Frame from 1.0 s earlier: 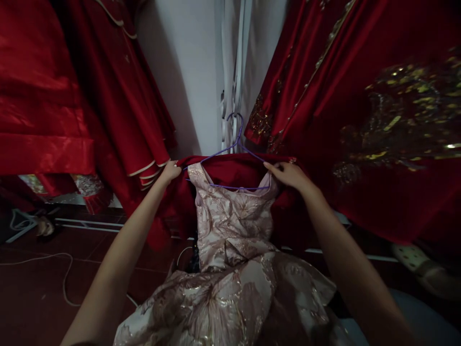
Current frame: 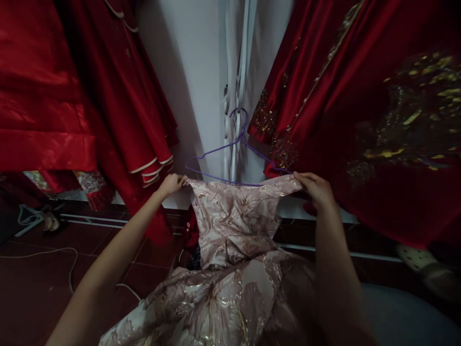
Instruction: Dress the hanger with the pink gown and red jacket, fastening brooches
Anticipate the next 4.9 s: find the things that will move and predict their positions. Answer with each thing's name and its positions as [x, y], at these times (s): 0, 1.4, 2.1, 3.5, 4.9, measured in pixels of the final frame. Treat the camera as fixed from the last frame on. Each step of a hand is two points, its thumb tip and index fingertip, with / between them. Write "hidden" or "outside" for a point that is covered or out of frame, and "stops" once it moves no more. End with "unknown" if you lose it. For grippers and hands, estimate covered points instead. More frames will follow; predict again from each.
red jacket with brooches: [191, 229] [191, 229] [191, 229] [191, 229] [180, 194]
left hand: [188, 179]/[185, 187] [247, 213]/[243, 211] [203, 177]/[204, 176] [205, 160]/[207, 161] [192, 145]/[189, 149]
right hand: [295, 175]/[296, 176] [301, 175]/[298, 176] [286, 158]/[285, 160] [279, 161]/[280, 164] [280, 160]/[281, 164]

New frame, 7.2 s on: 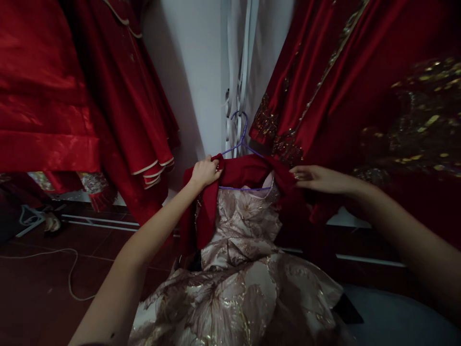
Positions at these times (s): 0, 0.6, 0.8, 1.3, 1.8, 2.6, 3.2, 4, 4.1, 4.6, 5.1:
red jacket with brooches: [238, 178] [240, 178] [241, 178] [238, 179] [240, 183] [241, 183] [241, 182] [240, 182] [241, 183] [239, 185] [240, 194]
left hand: [221, 168]/[216, 166] [223, 171]/[218, 169] [226, 172]/[220, 170] [223, 166]/[220, 165] [233, 195]/[232, 190] [232, 195]/[232, 193] [238, 200]/[239, 196] [240, 199]/[241, 195] [240, 202]/[239, 197] [237, 214]/[237, 200] [273, 229]/[270, 217]
right hand: [291, 184]/[287, 179] [291, 176]/[291, 173] [272, 164]/[268, 172] [239, 178]/[243, 176] [236, 195]/[241, 189] [242, 194]/[240, 188] [242, 196]/[240, 187] [249, 198]/[245, 186] [252, 206]/[251, 192] [288, 202]/[288, 199] [293, 192]/[284, 191]

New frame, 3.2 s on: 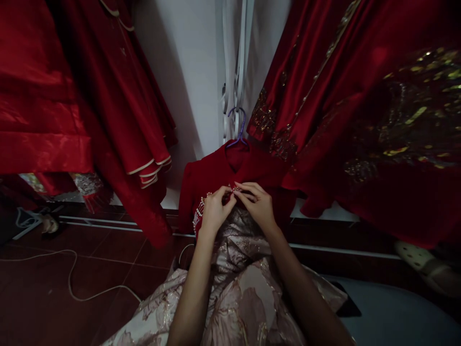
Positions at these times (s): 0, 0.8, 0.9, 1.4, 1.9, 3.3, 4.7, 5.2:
red jacket with brooches: [236, 180] [236, 180] [237, 181] [236, 182] [237, 192] stops
left hand: [235, 198]/[236, 195] [237, 197]/[238, 193] [237, 200]/[237, 195] [234, 212]/[234, 198] [270, 227]/[267, 215] [242, 207]/[248, 214] [208, 206]/[203, 199] [209, 203]/[207, 197]
right hand: [239, 194]/[237, 185] [246, 195]/[242, 184] [250, 204]/[249, 190] [286, 199]/[286, 196] [290, 189]/[282, 188] [259, 191]/[256, 182] [218, 210]/[222, 203] [213, 199]/[216, 195]

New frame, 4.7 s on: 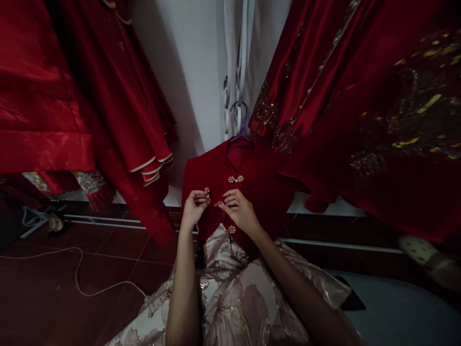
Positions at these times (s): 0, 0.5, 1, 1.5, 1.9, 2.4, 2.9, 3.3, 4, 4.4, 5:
left hand: [211, 202]/[206, 195] [212, 199]/[209, 193] [209, 198]/[209, 194] [202, 220]/[204, 214] [209, 228]/[207, 222] [209, 228]/[212, 223] [211, 222]/[211, 219] [210, 221]/[211, 218] [216, 226]/[211, 219] [215, 222]/[211, 218] [216, 219]/[211, 215]
right hand: [221, 206]/[225, 199] [216, 195]/[218, 191] [217, 195]/[219, 193] [234, 214]/[233, 216] [226, 228]/[229, 222] [216, 223]/[221, 220] [214, 218]/[216, 218] [216, 217]/[214, 214] [224, 211]/[223, 210] [217, 221]/[218, 216] [217, 220]/[219, 215]

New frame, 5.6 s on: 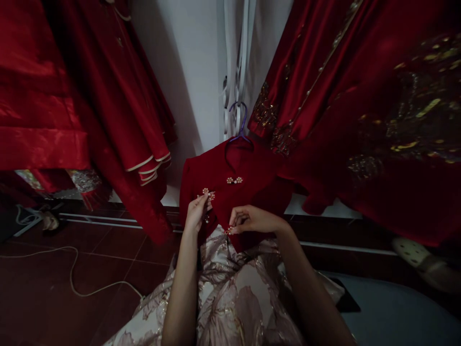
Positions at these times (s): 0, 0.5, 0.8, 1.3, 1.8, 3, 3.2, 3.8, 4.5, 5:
pink floral gown: [233, 264] [233, 264] [233, 264] [233, 264] [233, 264] [239, 250] [239, 251] [237, 255] [239, 259] [238, 255]
red jacket with brooches: [235, 192] [235, 191] [237, 193] [237, 193] [237, 195] [189, 225] stops
left hand: [209, 194]/[213, 195] [210, 196]/[212, 196] [227, 190]/[225, 190] [240, 182]/[238, 180] [233, 179]/[236, 176] [193, 189]/[193, 173] [198, 164]/[198, 155] [191, 192]/[190, 194] [251, 205]/[248, 202] [242, 207]/[243, 203]
right hand: [235, 235]/[233, 227] [231, 236]/[229, 228] [249, 240]/[245, 232] [247, 223]/[242, 218] [234, 162]/[247, 156] [282, 165]/[280, 166] [282, 164]/[281, 164] [289, 186]/[291, 188] [302, 182]/[299, 182] [319, 179]/[320, 180]

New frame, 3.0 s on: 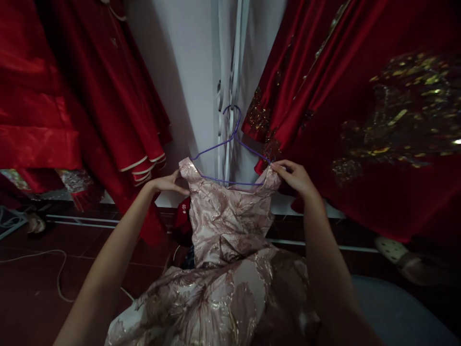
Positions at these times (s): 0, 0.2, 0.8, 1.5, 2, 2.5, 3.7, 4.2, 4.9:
left hand: [187, 190]/[188, 174] [192, 166]/[192, 156] [185, 193]/[184, 195] [243, 206]/[241, 203] [234, 207]/[236, 204] [257, 207]/[255, 208] [172, 180]/[174, 179] [170, 181]/[172, 181] [191, 164]/[192, 165]
right hand: [272, 168]/[271, 168] [273, 167]/[271, 167] [280, 188]/[281, 190] [291, 184]/[288, 184] [307, 181]/[307, 182] [281, 160]/[279, 159] [279, 157]/[281, 157] [278, 157]/[280, 157] unknown

